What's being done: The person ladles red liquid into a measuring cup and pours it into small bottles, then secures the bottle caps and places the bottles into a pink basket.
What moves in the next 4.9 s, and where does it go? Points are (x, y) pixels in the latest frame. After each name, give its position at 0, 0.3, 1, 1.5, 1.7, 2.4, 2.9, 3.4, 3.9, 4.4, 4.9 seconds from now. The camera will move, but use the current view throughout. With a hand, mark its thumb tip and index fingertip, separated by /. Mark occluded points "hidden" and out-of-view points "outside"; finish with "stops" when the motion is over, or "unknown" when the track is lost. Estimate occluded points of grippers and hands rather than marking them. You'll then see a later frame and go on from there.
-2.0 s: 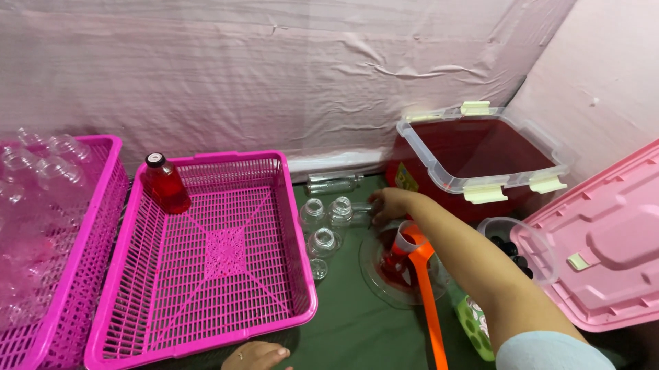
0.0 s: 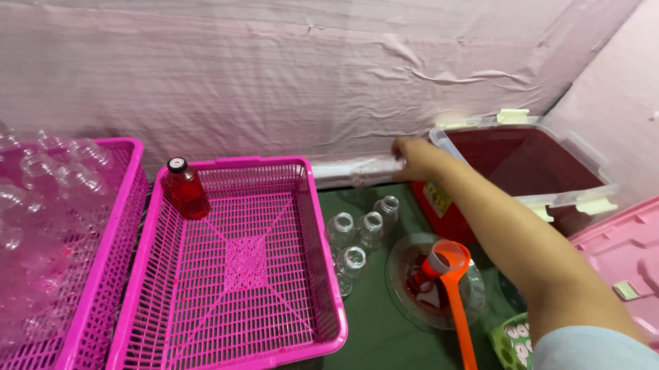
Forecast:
small clear bottle: (377, 170) (445, 217) (391, 300) (403, 300) stops
orange plastic ladle: (456, 304) (456, 304) (456, 304) (456, 304) (472, 337) (504, 309) (528, 321) (656, 321) (573, 208) (600, 185) (635, 181)
right hand: (395, 179)/(396, 155) (473, 239)/(457, 189) (397, 327)/(400, 253) outside/(491, 360) outside outside/(552, 358) outside/(593, 369) outside (640, 238)/(641, 235) outside outside

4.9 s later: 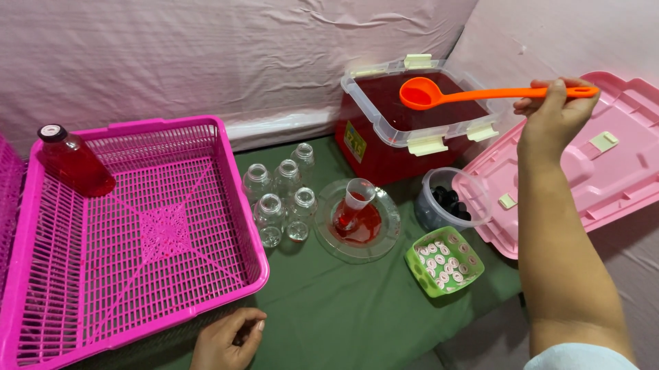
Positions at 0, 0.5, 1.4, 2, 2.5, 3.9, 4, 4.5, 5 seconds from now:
orange plastic ladle: (491, 94) (510, 115) (463, 179) (461, 186) (460, 187) (472, 180) (487, 164) (446, 121) (493, 148)
right hand: (560, 84)/(564, 85) (599, 110)/(607, 109) (533, 184)/(545, 181) (526, 196)/(540, 196) (523, 199)/(537, 196) (548, 186)/(562, 183) (574, 169)/(580, 167) (477, 155)/(481, 154) (545, 194)/(565, 197)

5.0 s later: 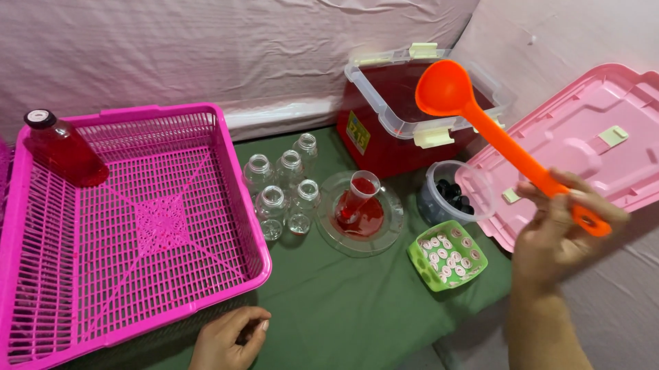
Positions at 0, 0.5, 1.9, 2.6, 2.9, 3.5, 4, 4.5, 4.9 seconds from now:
orange plastic ladle: (505, 144) (436, 216) (384, 248) stops
clear measuring cup: (358, 194) (358, 194) (358, 194) (353, 190) (342, 183) (332, 180) (331, 179) (334, 176) (334, 174)
left hand: (263, 324)/(268, 318) (261, 324)/(267, 317) (262, 319)/(267, 311) (276, 329)/(278, 327) (289, 334)/(292, 327) (269, 325)/(272, 311) stops
right hand: (558, 192)/(580, 196) (474, 267)/(474, 265) (377, 226)/(400, 194) (344, 201)/(349, 173) (337, 197)/(339, 163) (331, 197)/(328, 160) (331, 197)/(327, 160) (337, 192)/(330, 157) (338, 191)/(330, 156)

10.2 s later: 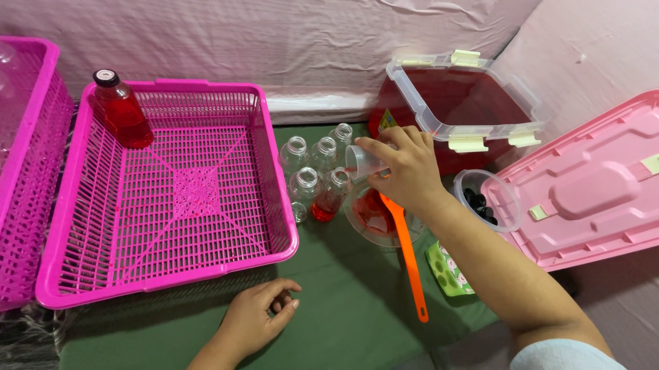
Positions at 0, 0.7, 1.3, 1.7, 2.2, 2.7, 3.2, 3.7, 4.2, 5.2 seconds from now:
orange plastic ladle: (407, 245) (407, 245) (407, 245) (419, 230) (458, 211) (574, 149) (509, 106) (518, 106) (542, 92) (551, 95)
clear measuring cup: (369, 161) (388, 186) stops
left hand: (293, 305)/(298, 293) (295, 303)/(299, 291) (295, 301)/(300, 289) (296, 298)/(302, 287) (294, 299)/(299, 287) (297, 313)/(304, 294) (314, 292)/(318, 275) (299, 233)/(294, 207) (315, 223)/(305, 193) (355, 204)/(336, 157)
right hand: (372, 170)/(361, 145) (378, 196)/(389, 173) (405, 238)/(432, 208) (430, 274)/(431, 259) (487, 260)/(485, 240) (657, 194)/outside (533, 115)/(529, 107) (586, 104)/(587, 98) (619, 90)/(622, 83) (626, 93)/(632, 85)

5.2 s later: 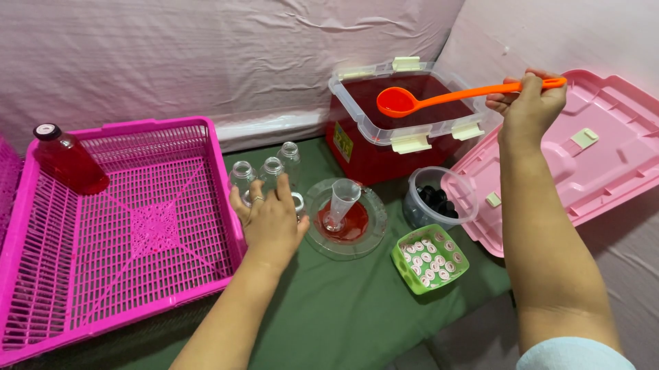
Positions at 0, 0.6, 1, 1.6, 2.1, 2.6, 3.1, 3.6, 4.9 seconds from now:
small clear bottle: (293, 209) (295, 256) stops
orange plastic ladle: (465, 94) (467, 92) (476, 88) (469, 89) (485, 87) (455, 151) (447, 172) (447, 173) (440, 189)
left hand: (307, 220)/(280, 177) (312, 261)/(279, 225) (308, 263)/(284, 235) (310, 266)/(285, 238) stops
right hand: (528, 83)/(532, 75) (532, 81)/(537, 74) (547, 76)/(551, 68) (539, 79)/(542, 70) (568, 71)/(572, 67) (531, 137)/(532, 134) (521, 165)/(524, 160) (521, 167)/(524, 164) (508, 197)/(514, 194)

